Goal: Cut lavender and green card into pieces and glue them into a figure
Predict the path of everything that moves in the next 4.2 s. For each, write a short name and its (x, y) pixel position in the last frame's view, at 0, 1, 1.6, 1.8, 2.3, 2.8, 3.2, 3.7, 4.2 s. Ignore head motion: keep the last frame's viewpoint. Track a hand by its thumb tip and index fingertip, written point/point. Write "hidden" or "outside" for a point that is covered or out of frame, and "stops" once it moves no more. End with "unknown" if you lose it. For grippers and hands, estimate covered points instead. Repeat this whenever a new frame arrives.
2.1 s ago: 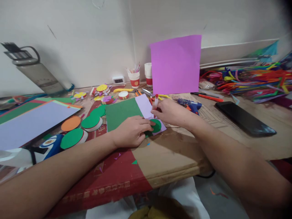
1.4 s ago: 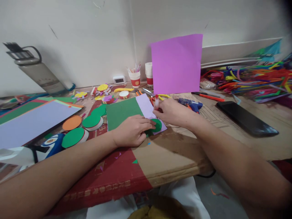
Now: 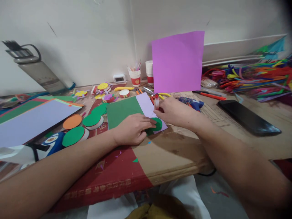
clear pen with red ends: (157, 103) (157, 104) (158, 105) (158, 105) (160, 103) (160, 100) (168, 102) (170, 107) (170, 108)
right hand: (157, 111)/(160, 118) (159, 112)/(162, 118) (159, 114)/(163, 121) (160, 114)/(163, 121) (159, 113)/(164, 120) (155, 107)/(156, 112) (159, 108)/(160, 112) (162, 111)/(164, 117) (162, 113)/(163, 118)

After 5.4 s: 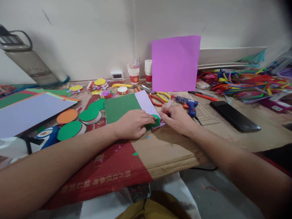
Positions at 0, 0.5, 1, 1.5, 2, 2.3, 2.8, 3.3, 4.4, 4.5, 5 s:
clear pen with red ends: (167, 106) (167, 107) (164, 111) (169, 106) (168, 107) (165, 109) (164, 110) (167, 107) (157, 108) stops
left hand: (144, 127)/(156, 125) (144, 127)/(156, 125) (142, 125)/(154, 125) (142, 125)/(154, 123) (144, 127)/(154, 125) (145, 128)/(153, 126) (168, 145)/(162, 130) (173, 155)/(162, 130) (174, 156)/(161, 134) (174, 156)/(161, 133) (174, 155)/(163, 132)
right hand: (161, 114)/(164, 119) (160, 117)/(161, 122) (156, 118)/(160, 124) (158, 113)/(160, 120) (158, 110)/(156, 112) (157, 111)/(155, 113) (156, 112)/(154, 114) (157, 109)/(154, 112) (150, 111)/(150, 116) (149, 112)/(149, 116) (148, 114)/(148, 119)

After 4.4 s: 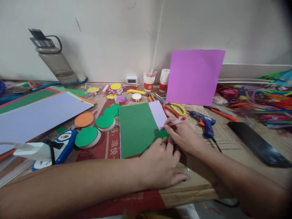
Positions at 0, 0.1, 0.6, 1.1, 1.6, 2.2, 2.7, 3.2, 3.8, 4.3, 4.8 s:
clear pen with red ends: (174, 123) (174, 123) (173, 125) (174, 125) (178, 121) (179, 118) (181, 116) (178, 118) (181, 122) (175, 125) (175, 125)
left hand: (190, 181)/(175, 151) (190, 180)/(175, 150) (190, 179)/(177, 149) (189, 179)/(177, 147) (190, 179)/(176, 149) (186, 171)/(176, 150) (166, 128)/(166, 130) (161, 130)/(163, 131) (161, 132)/(162, 134) (160, 131)/(161, 133) (159, 131)/(160, 134)
right hand: (166, 125)/(165, 130) (165, 126)/(165, 130) (164, 128)/(163, 133) (164, 130)/(164, 134) (167, 125)/(168, 129) (170, 120)/(171, 122) (169, 121)/(171, 123) (169, 121)/(171, 122) (169, 127)/(169, 130) (164, 130)/(164, 133) (164, 131)/(165, 136)

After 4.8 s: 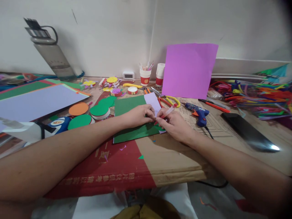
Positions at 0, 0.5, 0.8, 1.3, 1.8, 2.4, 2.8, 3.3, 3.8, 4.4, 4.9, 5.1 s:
clear pen with red ends: (167, 113) (167, 112) (168, 112) (167, 111) (169, 110) (167, 111) (167, 111) (188, 98) hidden hidden hidden hidden
left hand: (152, 121)/(154, 124) (154, 121)/(154, 124) (153, 121)/(154, 124) (153, 121)/(154, 124) (153, 121)/(155, 123) (154, 121)/(155, 123) (154, 121)/(155, 123) (155, 121)/(156, 123) (152, 120)/(155, 121) (149, 114)/(153, 115) (140, 107)/(135, 95) (139, 105)/(132, 93)
right hand: (157, 119)/(157, 123) (159, 121)/(160, 125) (159, 121)/(161, 125) (161, 121)/(162, 125) (163, 121)/(163, 124) (162, 122)/(162, 125) (161, 121)/(161, 124) (174, 99)/(171, 100) (171, 106)/(167, 105) (167, 110)/(170, 109) (155, 128)/(154, 119) (157, 128)/(156, 120)

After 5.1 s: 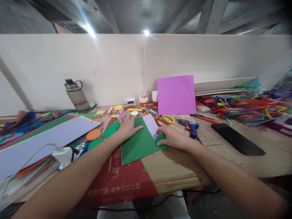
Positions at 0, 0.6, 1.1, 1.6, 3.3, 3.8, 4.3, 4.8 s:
green card circle: (162, 142) (163, 144) (158, 147) stops
stacked green and lavender card sheets: (141, 137) (133, 114) (143, 106) (158, 100) (124, 94) (128, 97) (133, 98) (133, 98)
left hand: (142, 125)/(136, 116) (121, 105)/(115, 112) (128, 105)/(127, 107) (125, 105)/(137, 112) (124, 107)/(121, 109) (125, 108)/(122, 109) (128, 109)/(127, 107) (128, 109)/(127, 106)
right hand: (158, 144)/(157, 136) (160, 141)/(161, 142) (164, 117)/(161, 115) (168, 113)/(167, 111) unknown

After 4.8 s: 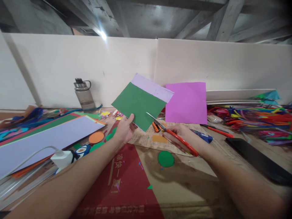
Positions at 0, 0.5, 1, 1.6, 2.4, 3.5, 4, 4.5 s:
stacked green and lavender card sheets: (143, 102) (145, 105) (145, 105) (146, 109) (149, 111) hidden (151, 114) (151, 111)
red-handled scissors: (168, 131) (165, 133) (165, 133) (162, 134) hidden (165, 134) (163, 134) (162, 133)
left hand: (136, 113)/(135, 110) (142, 117)/(140, 110) (141, 116)/(139, 110) (140, 117)/(138, 111) (143, 119)/(141, 113) unknown
right hand: (163, 134)/(166, 141) (158, 136)/(158, 138) (158, 137)/(157, 139) (156, 139)/(160, 143) unknown

